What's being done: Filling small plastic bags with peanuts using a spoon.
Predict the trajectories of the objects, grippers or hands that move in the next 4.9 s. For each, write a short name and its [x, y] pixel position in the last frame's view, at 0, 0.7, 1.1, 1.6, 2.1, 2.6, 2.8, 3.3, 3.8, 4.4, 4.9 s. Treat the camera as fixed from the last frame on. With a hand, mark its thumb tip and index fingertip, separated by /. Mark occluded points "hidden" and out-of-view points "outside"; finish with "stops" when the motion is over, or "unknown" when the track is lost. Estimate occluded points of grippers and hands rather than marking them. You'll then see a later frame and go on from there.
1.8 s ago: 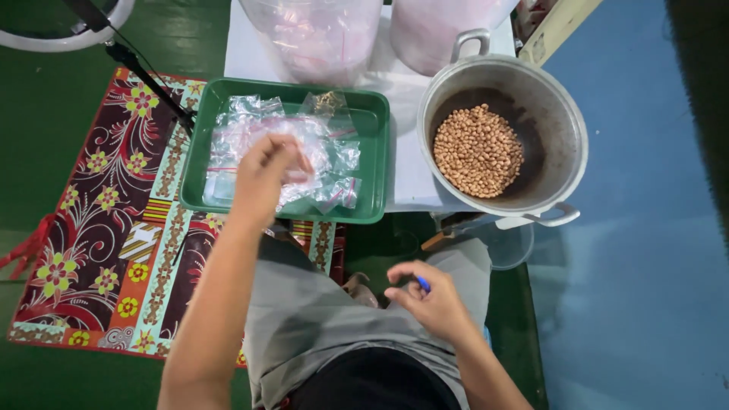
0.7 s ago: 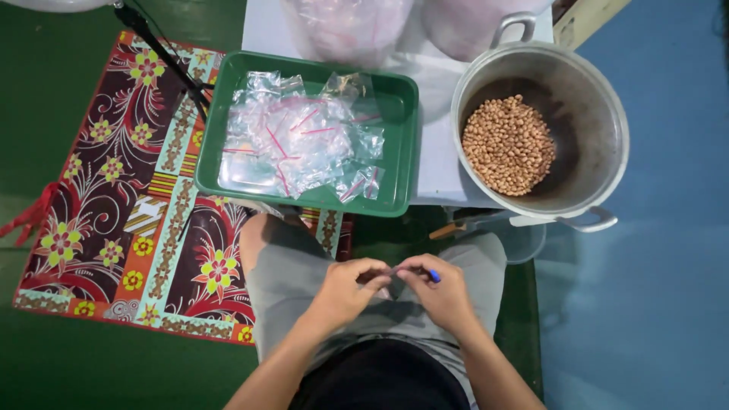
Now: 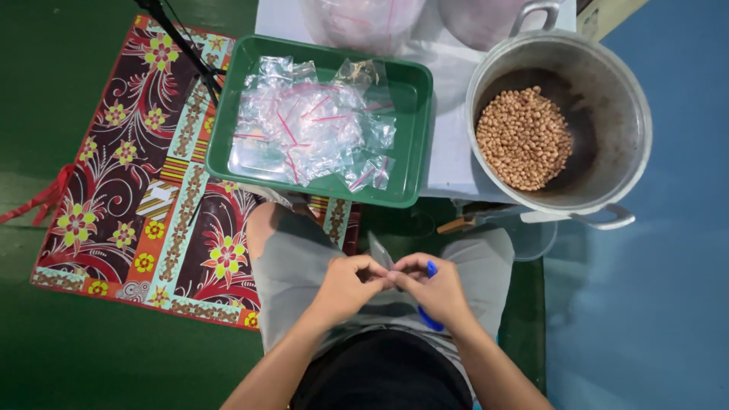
blue plastic spoon: [432, 296] [429, 276] [595, 188] [530, 154] [547, 155] [545, 164] [503, 169] [388, 183] [477, 281] [434, 290] [435, 292]
small clear zip bag: [382, 257] [385, 300] [354, 282] [356, 253] [347, 245] [360, 212] [357, 171] [349, 161] [380, 233] [380, 272] [385, 273]
left hand: [387, 282]/[386, 277] [364, 298]/[365, 297] [341, 285]/[347, 275] [341, 265]/[341, 251] [341, 256]/[337, 244] [350, 222]/[347, 216] [357, 172]/[350, 167] [354, 165]/[334, 151] [367, 243]/[364, 233] [380, 293]/[387, 266] [374, 289]/[380, 282]
right hand: [390, 280]/[396, 270] [414, 283]/[415, 287] [655, 222]/[631, 205] [536, 183]/[543, 168] [555, 184]/[561, 170] [573, 197]/[568, 183] [546, 202]/[535, 187] [411, 228]/[411, 213] [468, 284]/[455, 259] [394, 291]/[390, 284] [397, 291]/[395, 283]

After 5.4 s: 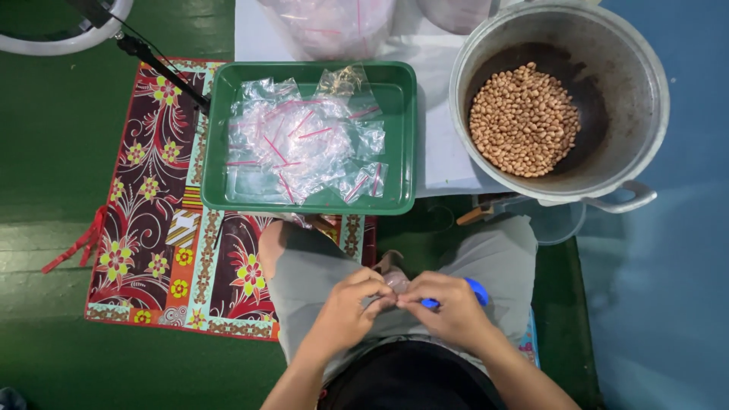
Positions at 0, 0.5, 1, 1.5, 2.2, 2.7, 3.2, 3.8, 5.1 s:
blue plastic spoon: [442, 302] [460, 279] [458, 284] [453, 292] [489, 291] [444, 284] [453, 278] [473, 285] [538, 152]
small clear zip bag: [393, 287] [38, 309] outside hidden hidden hidden hidden hidden hidden
small clear zip bag: hidden hidden hidden hidden [360, 90] [420, 254] [412, 267] [409, 290] [373, 279]
left hand: [388, 305]/[390, 299] [75, 306]/[57, 320] [300, 25]/outside [347, 147]/[342, 131] [359, 117]/[359, 108] [401, 285]/[403, 279] [408, 287]/[409, 286] [399, 307]/[395, 296] [374, 290]/[373, 284]
right hand: [405, 306]/[402, 301] [432, 292]/[430, 270] [430, 295]/[428, 275] [429, 304]/[424, 283] [462, 305]/[458, 282] [409, 295]/[414, 287] [421, 282]/[417, 281] [427, 292]/[429, 290] [568, 178]/[563, 164]

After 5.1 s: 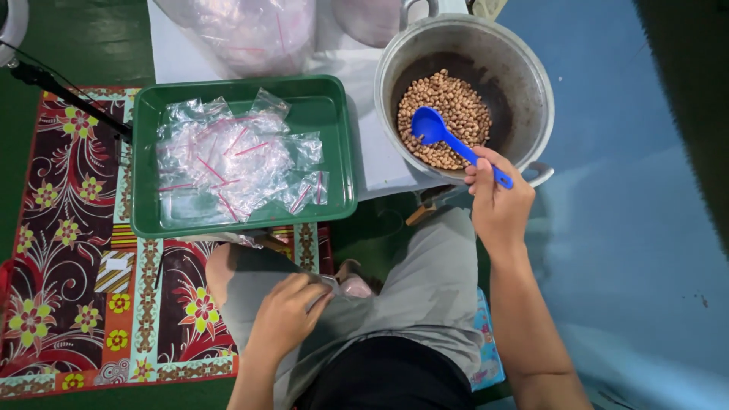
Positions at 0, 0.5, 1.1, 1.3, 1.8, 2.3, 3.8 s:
blue plastic spoon: [456, 143] [471, 147] [354, 197] [327, 204] [417, 238] [391, 269] [499, 32]
small clear zip bag: [327, 286] [327, 282] [289, 199] [291, 191] [291, 220] [351, 282] outside
left hand: [328, 296]/[327, 291] [326, 289]/[324, 283] [294, 197]/[273, 195] [295, 194]/[272, 193] [310, 220]/[301, 220] [345, 284]/[348, 274] [342, 312]/[347, 298]
right hand: [483, 163]/[478, 152] [508, 169]/[499, 157] [402, 229]/[390, 212] [367, 249]/[360, 228] [498, 271]/[446, 258] [357, 279]/[355, 274] [497, 36]/outside

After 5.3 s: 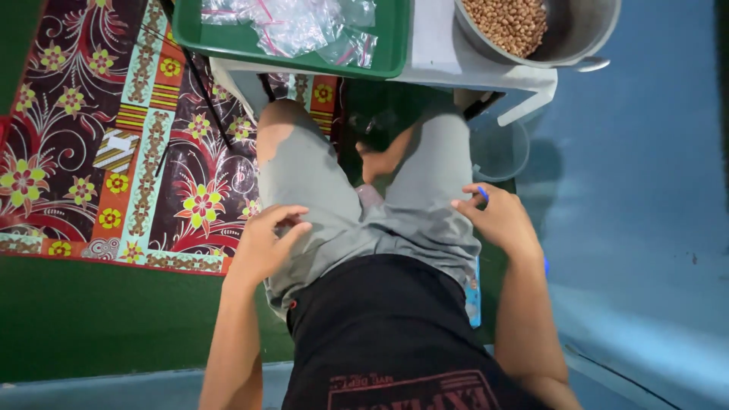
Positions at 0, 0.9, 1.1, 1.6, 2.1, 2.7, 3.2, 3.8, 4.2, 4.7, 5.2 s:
blue plastic spoon: [484, 195] [466, 202] [465, 201] [438, 180] [455, 158] [433, 149] [428, 178] [448, 164] [432, 155] [564, 8] [518, 10]
small clear zip bag: hidden hidden hidden [276, 65] [336, 80] [384, 155] [389, 153] [389, 160] [395, 172] [370, 113] [369, 121]
left hand: [311, 227]/[309, 213] [311, 181]/[305, 180] [295, 90]/[286, 87] [283, 71]/[264, 47] [335, 94]/[330, 86] [371, 160]/[375, 154] [391, 157]/[387, 149] [379, 160]/[387, 161] [371, 177]/[378, 172] [352, 129]/[354, 118] [352, 135]/[355, 124]
right hand: [455, 207]/[465, 198] [442, 213]/[448, 203] [440, 211]/[444, 200] [414, 194]/[409, 181] [407, 170]/[416, 125] [402, 159]/[403, 147] [387, 164]/[395, 154] [397, 165]/[402, 162] [414, 165]/[414, 163] [617, 32]/[599, 29] [534, 40]/[534, 23]

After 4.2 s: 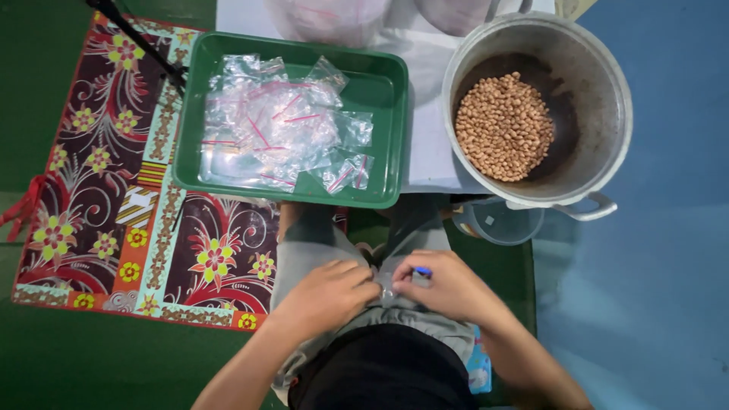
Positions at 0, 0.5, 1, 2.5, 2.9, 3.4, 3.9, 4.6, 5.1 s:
blue plastic spoon: [423, 273] [556, 144] [509, 143] [509, 144] [513, 148] [519, 154] [533, 153] [387, 187] [408, 215]
small clear zip bag: [386, 289] [356, 255] [356, 259] [357, 260] [357, 262] [356, 258] [342, 231] [330, 174] [332, 175]
left hand: [363, 293]/[370, 288] [339, 270]/[340, 265] [340, 272]/[341, 265] [340, 273]/[341, 267] [340, 274]/[342, 267] [339, 272]/[341, 266] [333, 245]/[325, 237] [338, 179]/[312, 177] [332, 183]/[318, 177]
right hand: [405, 283]/[405, 280] [607, 186]/[594, 164] [524, 175]/[526, 156] [526, 174]/[527, 158] [536, 174]/[534, 159] [551, 179]/[545, 165] [574, 182]/[561, 167] [419, 233]/[414, 212] [457, 287]/[434, 250]

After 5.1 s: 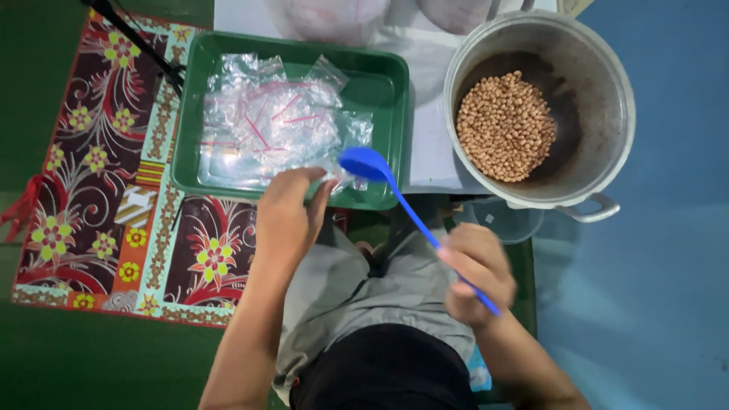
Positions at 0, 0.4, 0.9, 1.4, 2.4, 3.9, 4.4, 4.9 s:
blue plastic spoon: [412, 216] [417, 265] [407, 271] [421, 275] outside [421, 282] [404, 282] [408, 282]
small clear zip bag: [334, 174] [356, 252] [367, 269] [370, 264] hidden hidden hidden hidden
small clear zip bag: hidden hidden hidden hidden hidden [250, 158] [355, 265] [356, 251]
left hand: [334, 183]/[320, 177] [366, 281]/[357, 269] [364, 283]/[363, 264] [363, 278]/[364, 268] [365, 285]/[367, 274] [245, 149]/[235, 140] [350, 278]/[334, 273] [364, 274]/[350, 228]
right hand: [462, 290]/[438, 252] [391, 281]/[387, 245] [379, 276]/[376, 269] [377, 276]/[377, 268] outside [383, 280]/[379, 269] [370, 271]/[372, 265] [376, 267]/[376, 257]

